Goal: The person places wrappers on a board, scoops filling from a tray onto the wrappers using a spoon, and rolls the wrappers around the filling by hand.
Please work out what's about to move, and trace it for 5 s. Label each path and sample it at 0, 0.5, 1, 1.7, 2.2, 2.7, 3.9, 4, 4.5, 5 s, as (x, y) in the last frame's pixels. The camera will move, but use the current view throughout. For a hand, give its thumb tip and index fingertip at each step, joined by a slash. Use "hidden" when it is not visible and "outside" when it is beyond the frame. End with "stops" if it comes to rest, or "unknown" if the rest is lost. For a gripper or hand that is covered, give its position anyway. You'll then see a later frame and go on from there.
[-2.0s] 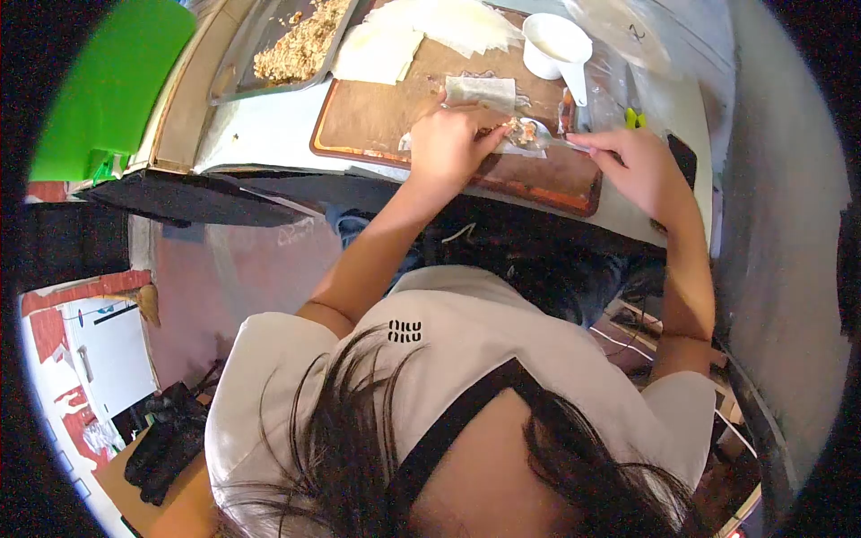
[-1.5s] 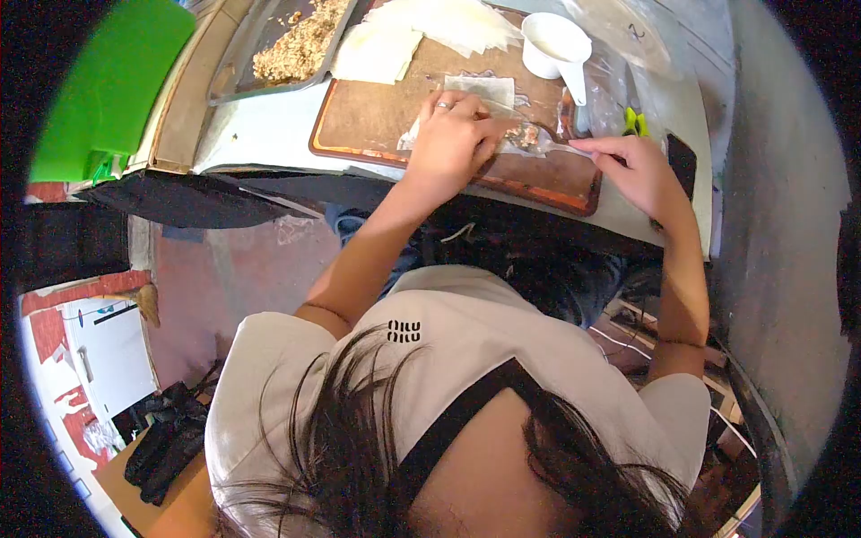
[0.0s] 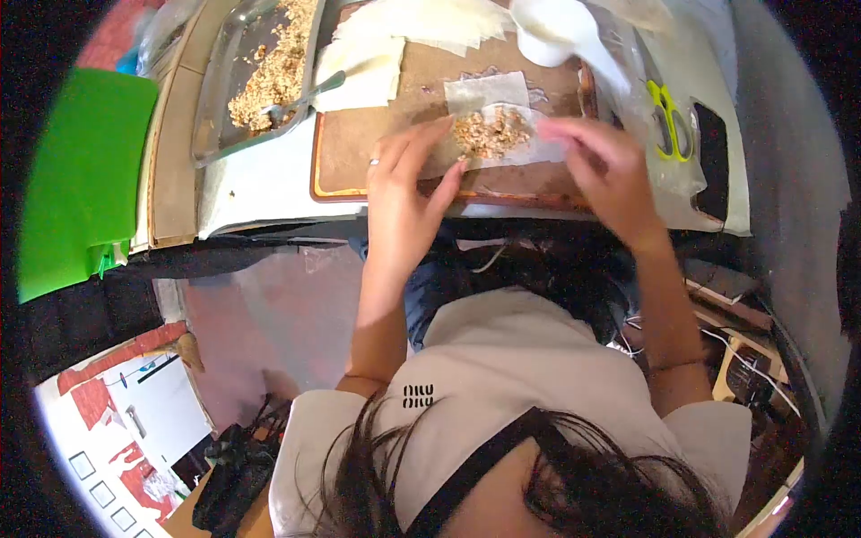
left hand: (455, 165)/(446, 126) (488, 160)/(479, 96) (482, 167)/(458, 86) (473, 163)/(454, 101) (491, 158)/(467, 74) (481, 166)/(449, 78) (491, 150)/(464, 65) (491, 146)/(457, 62) (484, 155)/(482, 132) (492, 156)/(494, 140)
right hand: (556, 143)/(542, 117) (509, 156)/(502, 109) (496, 157)/(489, 116) (502, 157)/(490, 122) (535, 154)/(531, 104) (504, 159)/(501, 115) (515, 151)/(498, 130) (511, 158)/(493, 137) (525, 152)/(515, 132) (521, 147)/(519, 132)

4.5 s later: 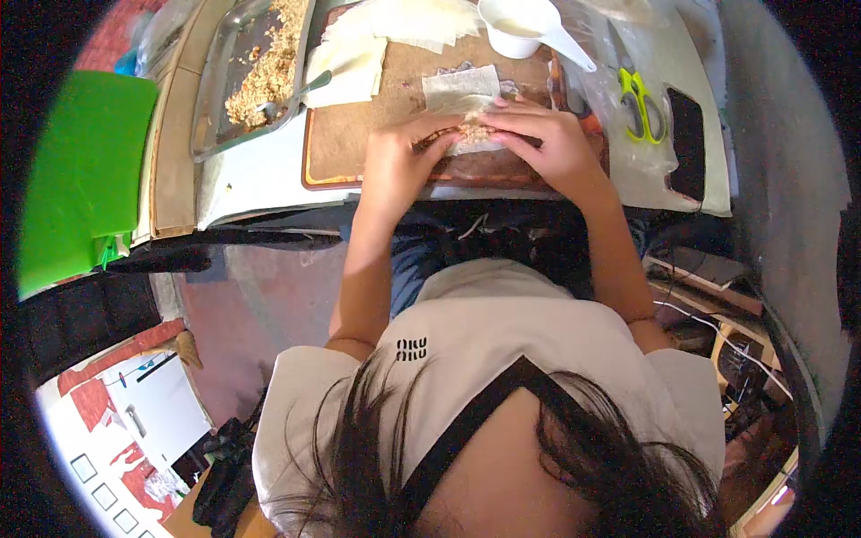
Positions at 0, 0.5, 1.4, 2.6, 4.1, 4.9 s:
left hand: (457, 141)/(455, 121) (465, 143)/(467, 128) (497, 137)/(495, 124) (386, 155)/(373, 145) (435, 143)/(424, 140) (456, 137)/(446, 113)
right hand: (495, 137)/(486, 120) (492, 133)/(489, 120) (530, 136)/(532, 116) (523, 131)/(521, 105) (495, 128)/(505, 119) (502, 141)/(502, 122)

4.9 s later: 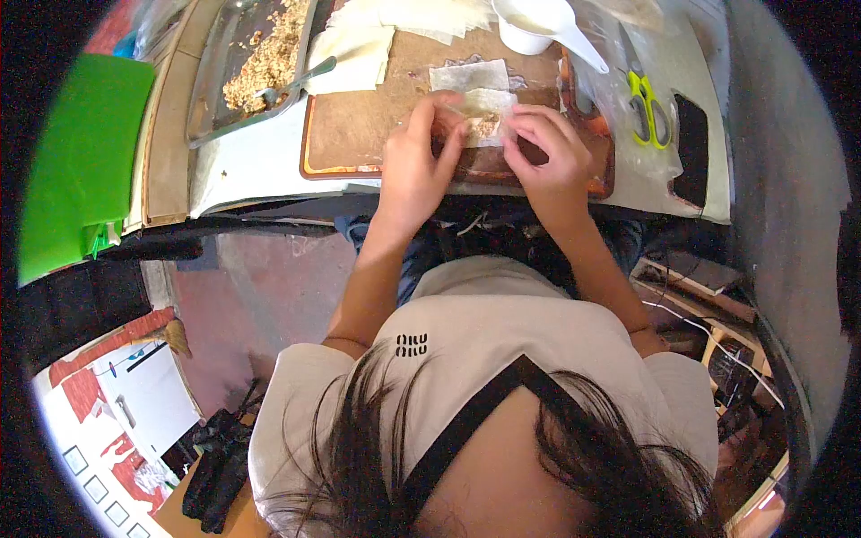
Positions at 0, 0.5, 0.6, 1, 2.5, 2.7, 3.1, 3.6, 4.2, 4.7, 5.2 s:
left hand: (463, 131)/(454, 106) (456, 134)/(455, 109) (456, 135)/(458, 115) (464, 152)/(467, 125) (442, 135)/(441, 118) (446, 138)/(442, 115) (433, 162)/(435, 129) (452, 160)/(448, 135) (457, 137)/(457, 118) stops
right hand: (510, 138)/(512, 118) (491, 142)/(489, 127) (491, 148)/(487, 130) (504, 155)/(498, 124) (503, 143)/(487, 119) (503, 148)/(486, 122) (540, 142)/(520, 114) (517, 140)/(489, 128) (508, 115)/(494, 104) (497, 131)/(489, 114) (497, 135)/(485, 124)

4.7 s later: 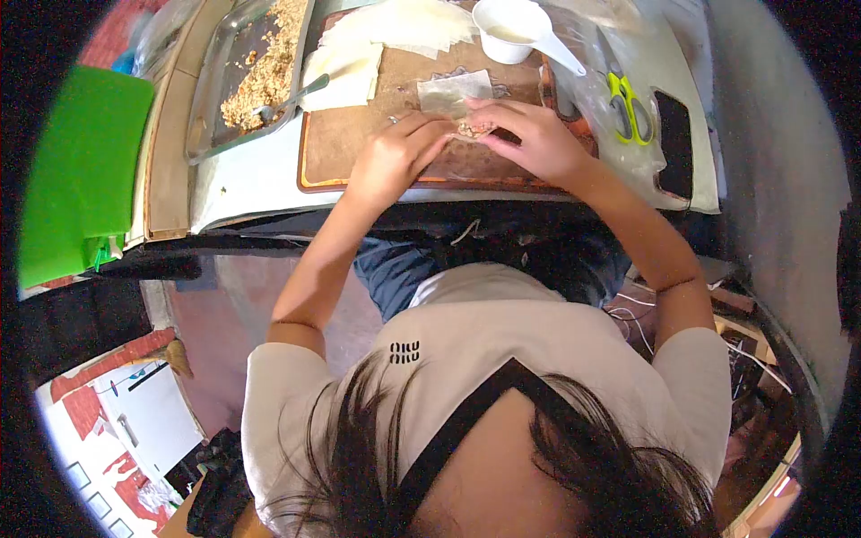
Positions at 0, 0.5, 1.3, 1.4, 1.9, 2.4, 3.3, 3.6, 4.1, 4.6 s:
left hand: (446, 141)/(447, 128) (445, 144)/(447, 131) (441, 122)/(438, 119) (440, 121)/(437, 118) (439, 123)/(433, 107) (433, 122)/(435, 106) (416, 115)/(416, 106) (414, 128)/(413, 114) (454, 151)/(453, 126) (449, 130)/(446, 116)
right hand: (483, 138)/(475, 123) (483, 142)/(471, 132) (478, 115)/(468, 112) (478, 116)/(466, 115) (480, 133)/(469, 124) (477, 139)/(467, 125) (474, 136)/(465, 123) (475, 135)/(467, 122) (478, 136)/(470, 120) (488, 135)/(481, 119)

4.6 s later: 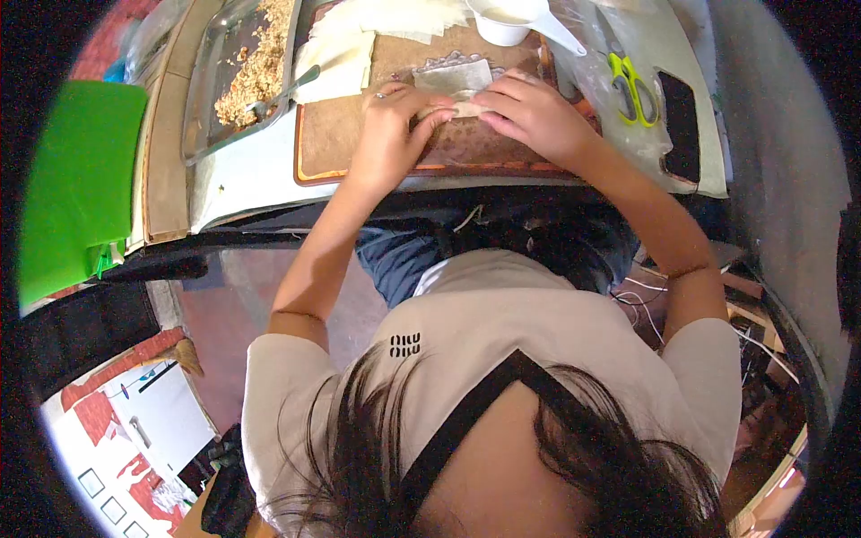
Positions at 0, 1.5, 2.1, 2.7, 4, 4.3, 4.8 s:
left hand: (446, 115)/(441, 101) (445, 104)/(429, 93) (440, 103)/(420, 95) (437, 116)/(419, 103) (432, 122)/(405, 86) (432, 122)/(402, 87) (427, 105)/(413, 102)
right hand: (487, 119)/(478, 103) (482, 86)/(475, 78) (479, 104)/(474, 87) (470, 31)/(495, 13) (485, 120)/(460, 75) (474, 118)/(446, 77) (480, 122)/(473, 100)

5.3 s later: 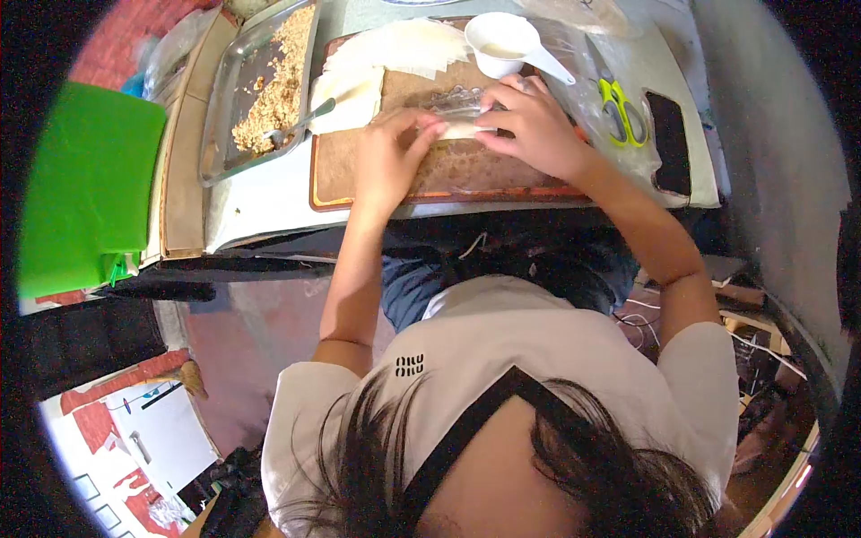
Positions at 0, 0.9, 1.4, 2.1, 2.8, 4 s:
spring roll wrapper with filling: (460, 130) (457, 117) (456, 108) (464, 115) (481, 141) (474, 129)
left hand: (441, 134)/(429, 122) (436, 109)/(430, 104) (439, 115)/(430, 100) (453, 124)/(448, 91) (463, 159)/(451, 133) (449, 146)/(434, 135)
right hand: (484, 138)/(485, 126) (476, 119)/(471, 107) (474, 115)/(464, 95) (497, 113)/(471, 110) (488, 152)/(482, 123) (502, 142)/(507, 118)

